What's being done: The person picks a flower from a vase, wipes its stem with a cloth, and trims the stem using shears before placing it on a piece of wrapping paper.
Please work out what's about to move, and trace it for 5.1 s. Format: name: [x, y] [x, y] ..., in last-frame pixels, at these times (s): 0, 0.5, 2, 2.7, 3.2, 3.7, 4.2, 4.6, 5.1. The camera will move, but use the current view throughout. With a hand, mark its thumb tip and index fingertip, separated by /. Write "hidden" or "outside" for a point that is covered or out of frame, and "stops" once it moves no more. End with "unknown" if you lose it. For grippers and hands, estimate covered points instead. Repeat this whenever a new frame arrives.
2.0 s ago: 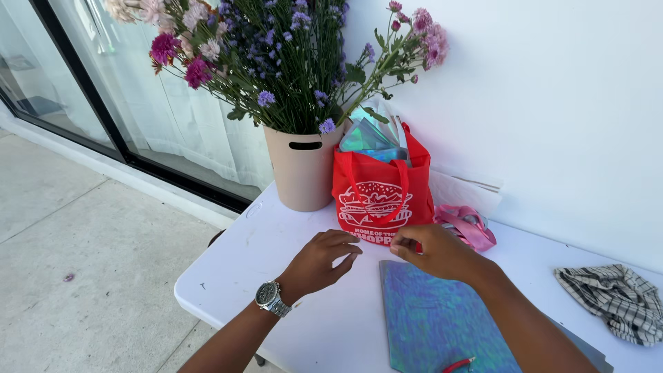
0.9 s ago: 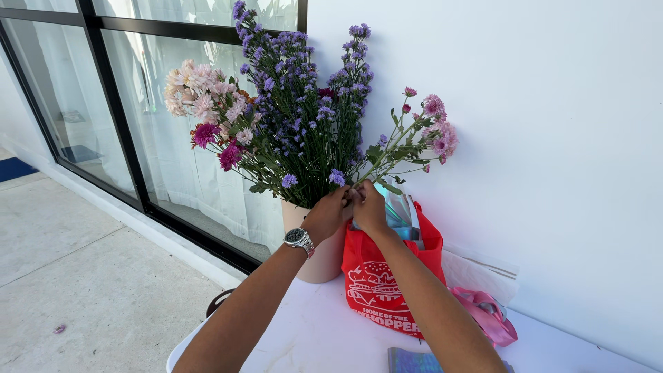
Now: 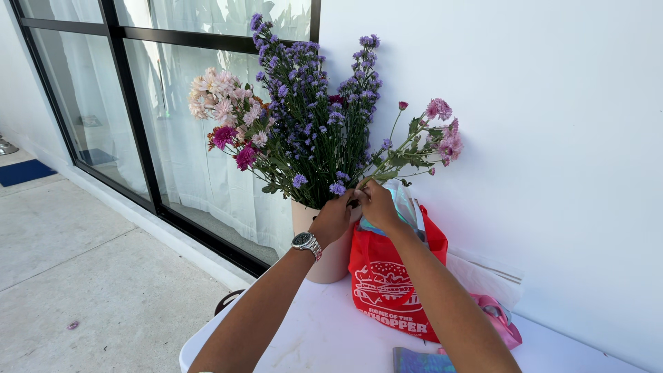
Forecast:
pink flower stem with small blooms: [392, 161] [408, 167] [127, 292] outside outside outside outside outside outside
left hand: [350, 207]/[356, 190] [352, 211]/[359, 191] [288, 308]/[299, 294] [262, 368]/[270, 352] [231, 371]/[237, 366] outside/[231, 372] outside outside outside
right hand: [357, 188]/[356, 190] [376, 182]/[375, 183] [346, 306]/[338, 304] outside/[300, 334] outside/[290, 339] outside/[315, 328] outside/[284, 351] outside/[322, 342] outside

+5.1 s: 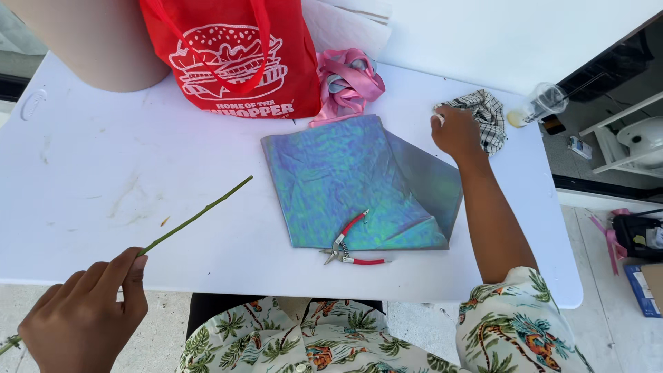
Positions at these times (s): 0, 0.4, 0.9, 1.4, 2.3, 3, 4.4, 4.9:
pink flower stem with small blooms: [93, 285] [35, 326] [96, 351] outside outside outside [67, 293] [8, 349]
black and white checkered cloth: [481, 119] [458, 105] [212, 163] [180, 178] [214, 163] [168, 181] [419, 101] [419, 101]
red-handled shears: [349, 247] [349, 247] [349, 247] [349, 247] [349, 247] [349, 247] [339, 252] [309, 233]
left hand: [124, 250]/[132, 258] [147, 248]/[152, 254] [155, 260]/[158, 256] [108, 316]/[113, 309] [92, 242]/[96, 240] [88, 247]/[90, 246] [169, 225]/[174, 224] [125, 261]/[130, 259]
right hand: [435, 117]/[437, 110] [462, 108]/[470, 107] [200, 162]/[198, 147] [156, 171]/[157, 158] [207, 151]/[213, 144] [165, 165]/[175, 161] [351, 287]/[334, 226] [315, 234]/[295, 222]

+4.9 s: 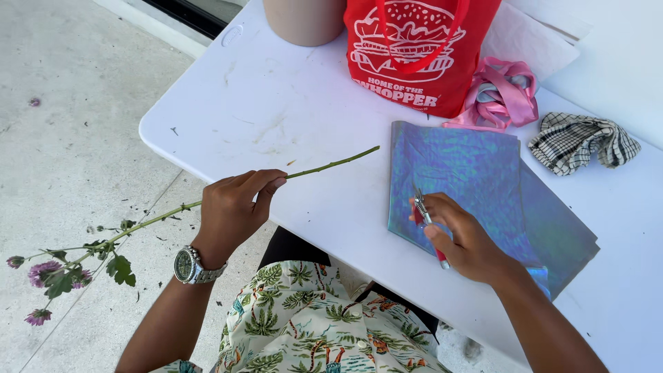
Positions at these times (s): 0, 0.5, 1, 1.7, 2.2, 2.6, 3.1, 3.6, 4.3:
pink flower stem with small blooms: [192, 205] [123, 231] [111, 237] [112, 239] [109, 243] [99, 249] [221, 221] [381, 169] [531, 213]
red-handled shears: [427, 223] [343, 153] [337, 152] [339, 154] [333, 154] [311, 157] [319, 160] stops
left hand: [277, 178]/[281, 179] [218, 184]/[224, 186] [210, 187]/[216, 190] [213, 188]/[220, 190] [207, 191]/[214, 192] [199, 196]/[204, 200] [326, 211]/[327, 214] [469, 238]/[481, 250] [539, 349]/[572, 356]
right hand: [429, 227]/[411, 208] [350, 161]/[345, 154] [340, 161]/[339, 148] [338, 163]/[341, 150] [334, 164]/[342, 158] [314, 170]/[317, 137] [442, 223]/[432, 210] [505, 286]/[528, 252] [548, 340]/[523, 311]

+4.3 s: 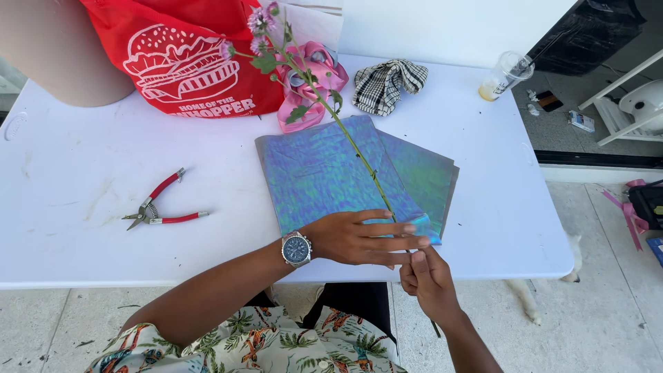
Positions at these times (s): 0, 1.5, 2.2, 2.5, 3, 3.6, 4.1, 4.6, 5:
pink flower stem with small blooms: [360, 157] [359, 173] [350, 166] [355, 164] [386, 161] [405, 151] [408, 156] [408, 156] [408, 164]
black and white checkered cloth: [387, 84] [387, 84] [387, 84] [399, 74] [500, 137] [509, 136] [509, 136] [509, 136] [483, 121]
iridescent blue wrapping paper: [350, 181] [350, 181] [350, 181] [355, 171] [382, 172] [395, 171] [395, 171] [399, 168] [398, 175]
left hand: [399, 264]/[418, 255] [363, 126]/[360, 122] [352, 119]/[351, 120] [357, 117]/[354, 120] [394, 117]/[391, 120] [404, 116]/[408, 113] [396, 177]/[396, 161] [397, 180]/[399, 156] [406, 191]/[412, 166]
right hand: [420, 252]/[397, 239] [358, 221]/[361, 211] [365, 179]/[366, 182] [378, 107]/[374, 88] [479, 159]/[478, 150] [397, 180]/[397, 192] [413, 187]/[412, 168] [472, 151]/[511, 133] [480, 127]/[494, 124]

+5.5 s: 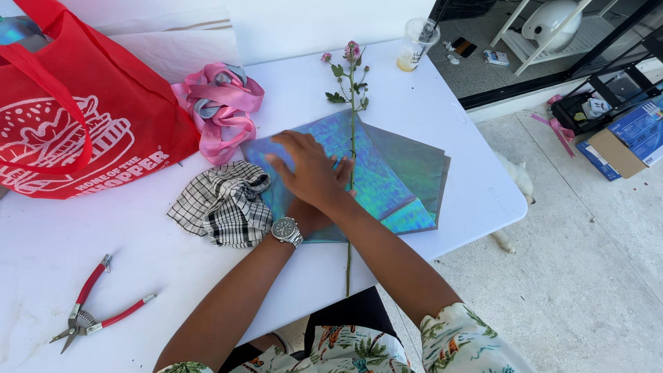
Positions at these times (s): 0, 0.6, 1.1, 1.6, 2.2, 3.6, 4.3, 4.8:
left hand: [358, 195]/[353, 163] [350, 186]/[349, 193] [349, 186]/[343, 197] [349, 192]/[340, 199] [358, 200]/[343, 196] outside outside outside
right hand: [268, 159]/[269, 139] [355, 136]/[357, 145] [349, 138]/[352, 149] [349, 138]/[353, 143] [348, 128]/[356, 147] outside outside outside

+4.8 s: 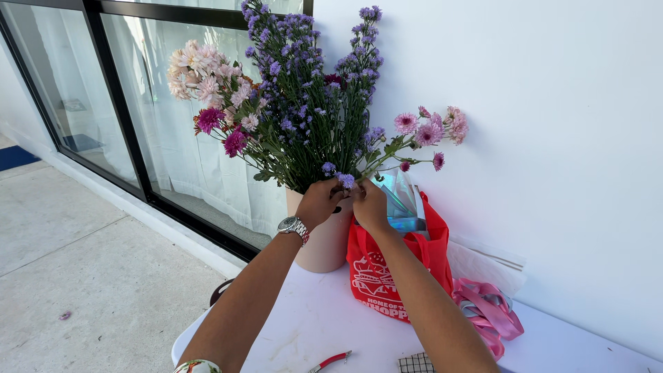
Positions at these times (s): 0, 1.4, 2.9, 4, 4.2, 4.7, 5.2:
pink flower stem with large blooms: [378, 164] [375, 162] [368, 154] [112, 244] [163, 260] [191, 303] [167, 328]
left hand: [343, 191]/[342, 190] [340, 197]/[340, 189] [344, 184]/[343, 166] [197, 232]/[211, 222] [307, 255]/[296, 252] [291, 245]/[295, 240] [280, 268]/[285, 263]
right hand: [357, 183]/[352, 191] [354, 186]/[351, 186] [370, 147]/[347, 142] [317, 220]/[310, 216] [321, 219]/[318, 214] [314, 235]/[315, 210] [316, 283]/[311, 245]

